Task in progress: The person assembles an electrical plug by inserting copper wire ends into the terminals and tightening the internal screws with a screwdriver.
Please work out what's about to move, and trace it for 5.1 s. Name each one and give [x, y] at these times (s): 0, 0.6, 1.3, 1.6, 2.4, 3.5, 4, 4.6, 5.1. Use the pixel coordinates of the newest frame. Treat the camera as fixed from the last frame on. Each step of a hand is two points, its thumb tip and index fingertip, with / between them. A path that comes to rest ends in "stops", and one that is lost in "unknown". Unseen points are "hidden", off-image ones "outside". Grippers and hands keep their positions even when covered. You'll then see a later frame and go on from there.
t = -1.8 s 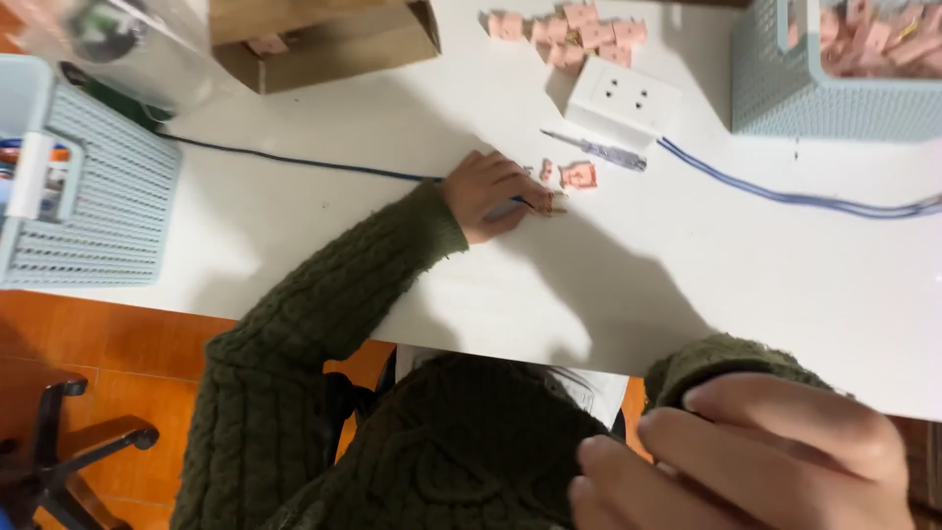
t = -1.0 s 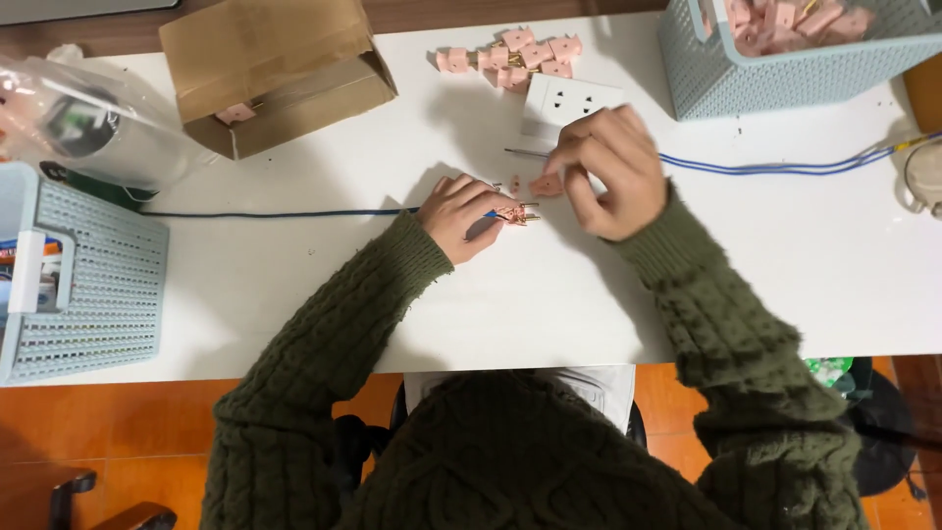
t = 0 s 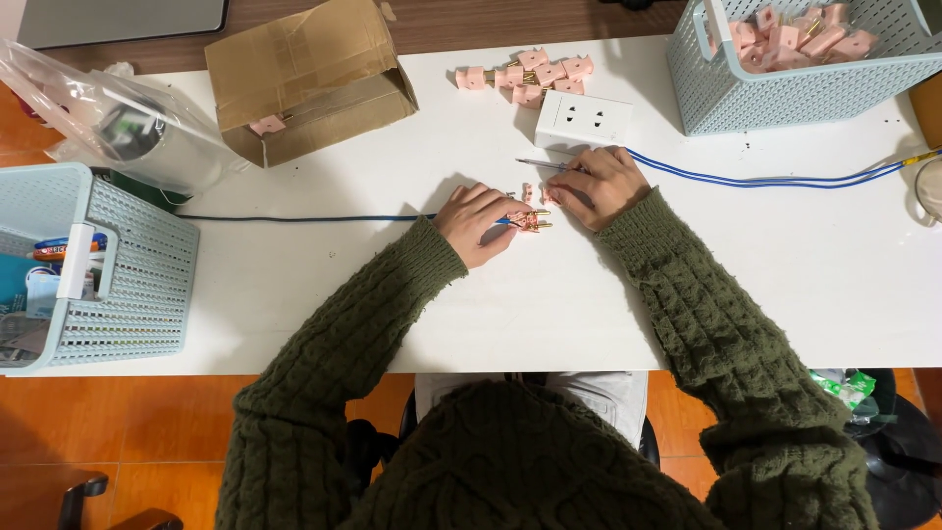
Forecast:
clear-handled screwdriver: [548, 163] [548, 163] [548, 163] [548, 163] [571, 175] [569, 189] [553, 197] [549, 197] [542, 202]
left hand: [512, 231]/[528, 207] [511, 232]/[526, 209] [512, 233]/[526, 207] [511, 235]/[524, 209] [513, 239]/[510, 228] [516, 233]/[510, 237] stops
right hand: [548, 193]/[553, 182] [552, 198]/[556, 182] [552, 200]/[563, 174] [566, 194]/[580, 179] [583, 179]/[591, 165] [585, 185]/[586, 137] [572, 196]/[564, 154] [554, 199]/[555, 164] [555, 199]/[542, 171]

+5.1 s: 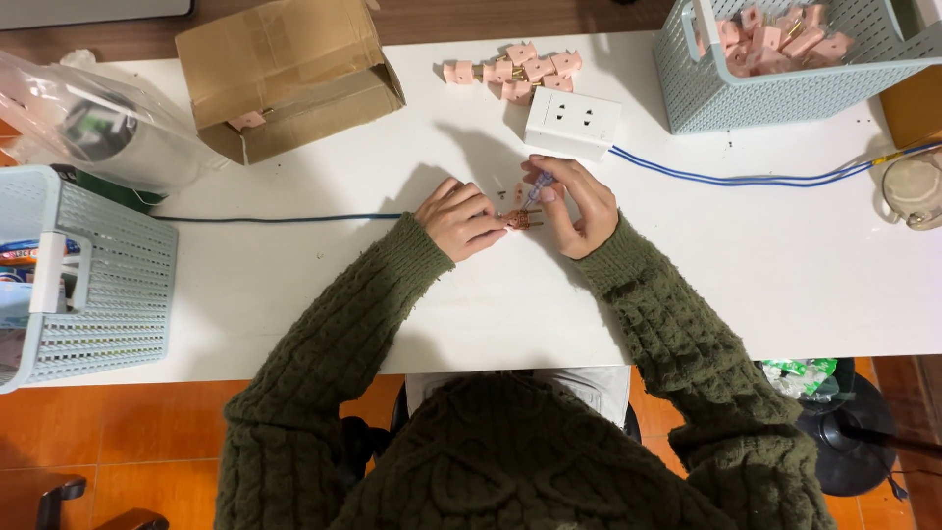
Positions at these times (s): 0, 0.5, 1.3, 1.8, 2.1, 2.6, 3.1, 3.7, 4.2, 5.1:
clear-handled screwdriver: [536, 190] [533, 192] [525, 208] [530, 215] [527, 219] [531, 216] [533, 207] [542, 212] [541, 216] [534, 213]
open pink plug body with brass prongs: [518, 219] [519, 222] [518, 226] [518, 233] [515, 234] [519, 231] [520, 230] [526, 236] stops
dark blue cable: [324, 218] [328, 219] [334, 223] [337, 233] [335, 233] [339, 229] [339, 231] [346, 233] [349, 239] [343, 235]
left hand: [506, 225]/[500, 226] [509, 229]/[500, 229] [515, 229]/[497, 233] [514, 235]/[499, 239] [514, 237]/[499, 241] [515, 236]/[502, 237] [516, 236]/[502, 237] [520, 238]/[508, 239] stops
right hand: [544, 186]/[531, 156] [536, 194]/[527, 168] [533, 210]/[519, 193] [541, 211]/[523, 190] [530, 209]/[523, 190] [528, 206]/[523, 187] [531, 207]/[528, 182] [540, 212]/[540, 193] [548, 217]/[538, 196] [530, 216]/[530, 187]

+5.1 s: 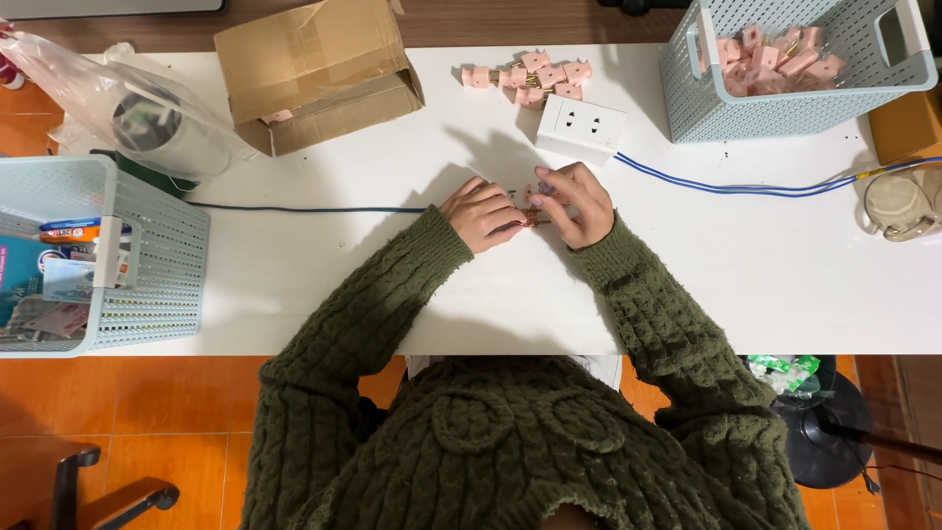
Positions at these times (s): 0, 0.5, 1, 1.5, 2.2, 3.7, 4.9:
clear-handled screwdriver: [542, 193] [542, 195] [542, 187] [544, 188] [544, 189] [566, 226] [546, 221]
right hand: [538, 195]/[539, 166] [548, 193]/[537, 163] [544, 190]/[541, 164] [540, 192]/[543, 165] [544, 192]/[544, 166] [544, 226]/[553, 221] [520, 222]/[518, 215]

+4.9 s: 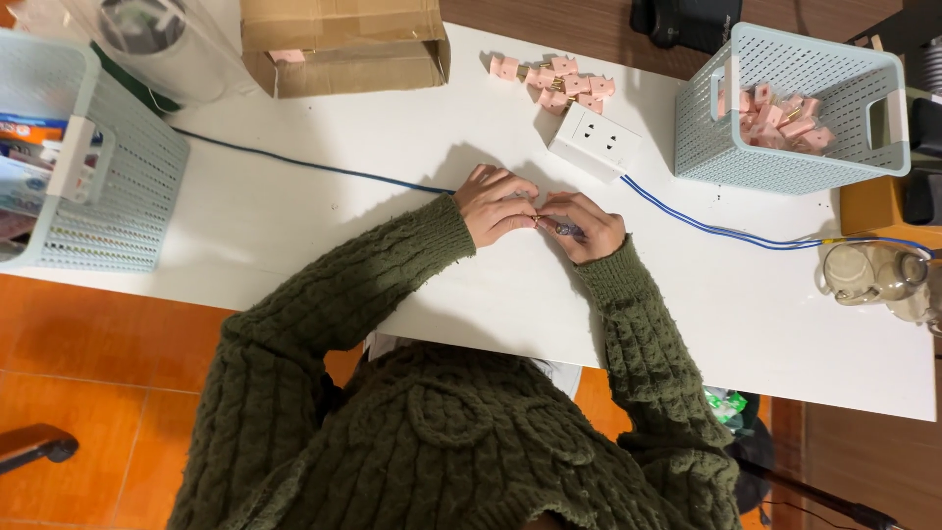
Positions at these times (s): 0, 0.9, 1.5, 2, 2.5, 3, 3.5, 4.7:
dark blue cable: [346, 172] [361, 172] [365, 175] [363, 180] [365, 180] [358, 178] stops

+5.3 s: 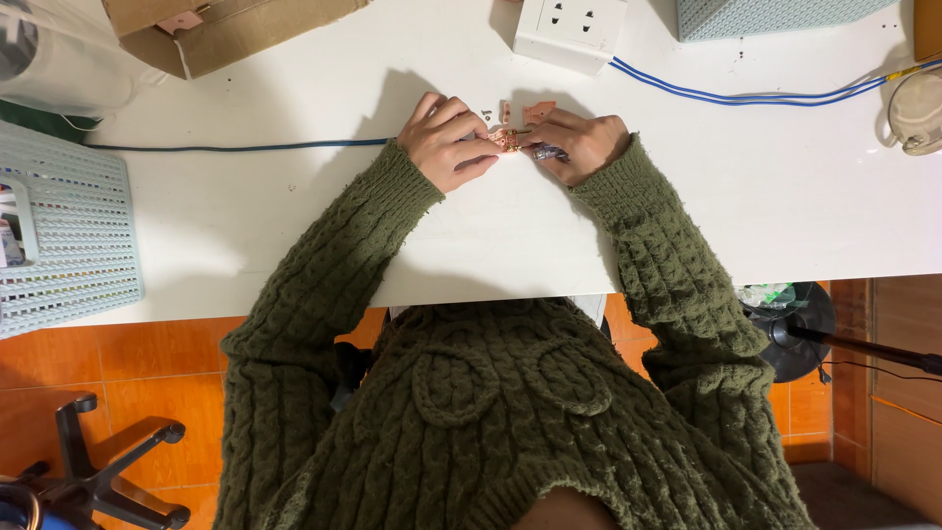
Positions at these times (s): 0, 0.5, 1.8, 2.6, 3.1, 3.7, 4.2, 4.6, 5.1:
clear-handled screwdriver: [545, 152] [559, 120] [537, 130] [527, 127] [536, 127] [535, 131] [532, 131] [528, 136] [530, 129]
pink plug cover: [539, 112] [539, 114] [497, 91] stops
left hand: [499, 148]/[494, 154] [502, 145]/[495, 156] [500, 140]/[498, 145] [512, 153]/[492, 144] [509, 154]/[499, 148] [506, 140]/[506, 141] [502, 139]/[508, 138] [502, 140]/[515, 135] [504, 148]/[508, 140]
right hand: [530, 145]/[522, 142] [550, 125]/[538, 97] [543, 133]/[544, 101] [526, 134]/[524, 102] [532, 134]/[533, 104] [534, 135]/[539, 113] [531, 135]/[536, 115] [523, 140]/[527, 119] [525, 136]/[526, 112]

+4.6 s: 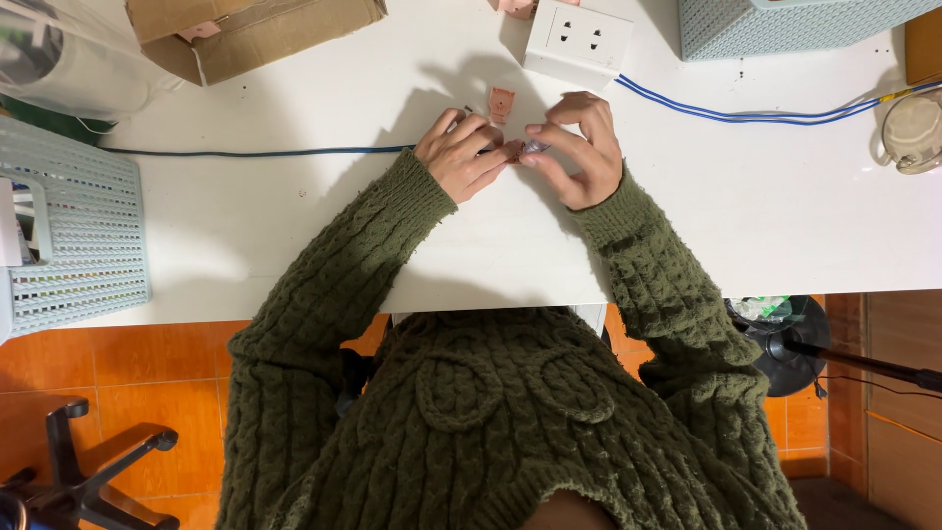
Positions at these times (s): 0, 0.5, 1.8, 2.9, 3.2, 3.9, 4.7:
clear-handled screwdriver: [531, 147] [533, 140] [531, 137] [562, 128] [574, 117] [570, 123] [562, 121]
left hand: [505, 150]/[518, 146] [507, 158]/[511, 151] [510, 160]/[501, 156] [486, 119]/[499, 100] [477, 115]/[482, 91] [475, 133]/[487, 121] [471, 120]/[503, 132]
right hand: [526, 151]/[531, 130] [529, 147]/[530, 124] [527, 147]/[529, 116] [555, 133]/[568, 106] [563, 125]/[577, 97] [562, 130]/[570, 104] [556, 127]/[565, 100]

